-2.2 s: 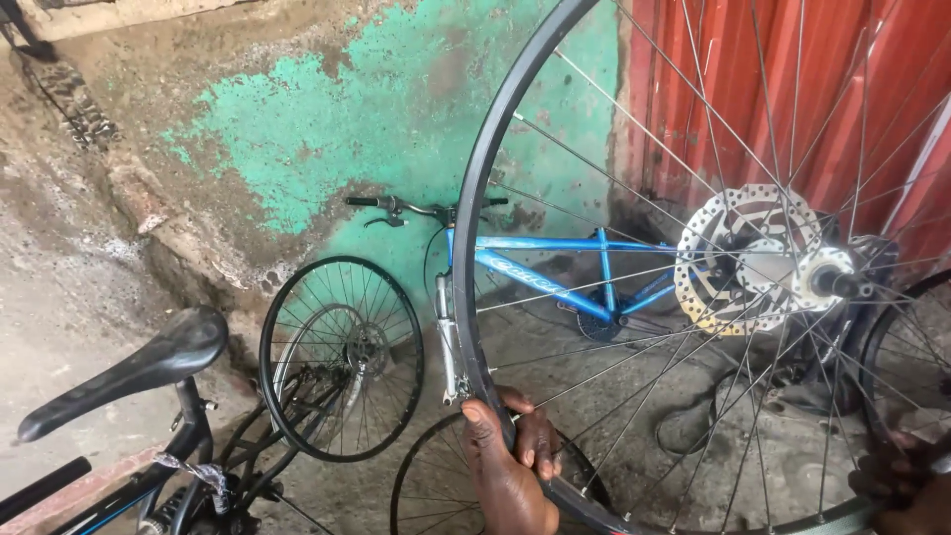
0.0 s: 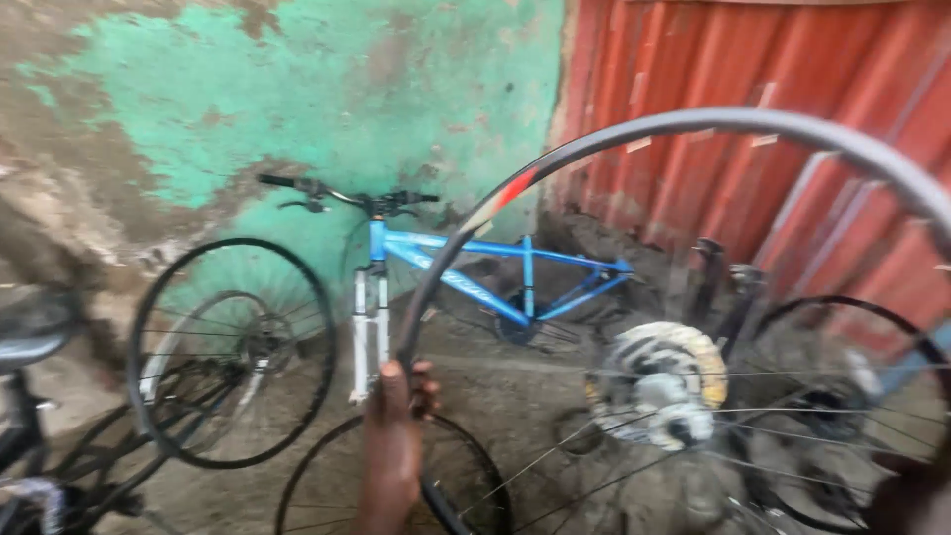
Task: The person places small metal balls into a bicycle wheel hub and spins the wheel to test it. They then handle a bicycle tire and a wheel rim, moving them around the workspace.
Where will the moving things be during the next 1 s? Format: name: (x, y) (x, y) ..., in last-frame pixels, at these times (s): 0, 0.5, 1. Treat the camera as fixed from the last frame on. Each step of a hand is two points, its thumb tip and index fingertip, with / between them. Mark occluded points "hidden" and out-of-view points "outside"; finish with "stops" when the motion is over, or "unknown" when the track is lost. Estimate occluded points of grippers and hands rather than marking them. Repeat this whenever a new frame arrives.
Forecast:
bicycle wheel with disc rotor and red rim sticker: (681, 398) (645, 450) (638, 452)
left hand: (387, 368)/(429, 371) (391, 367)/(427, 397) (397, 364)/(429, 385)
right hand: (919, 457)/(903, 462) outside/(892, 475) outside/(904, 481)

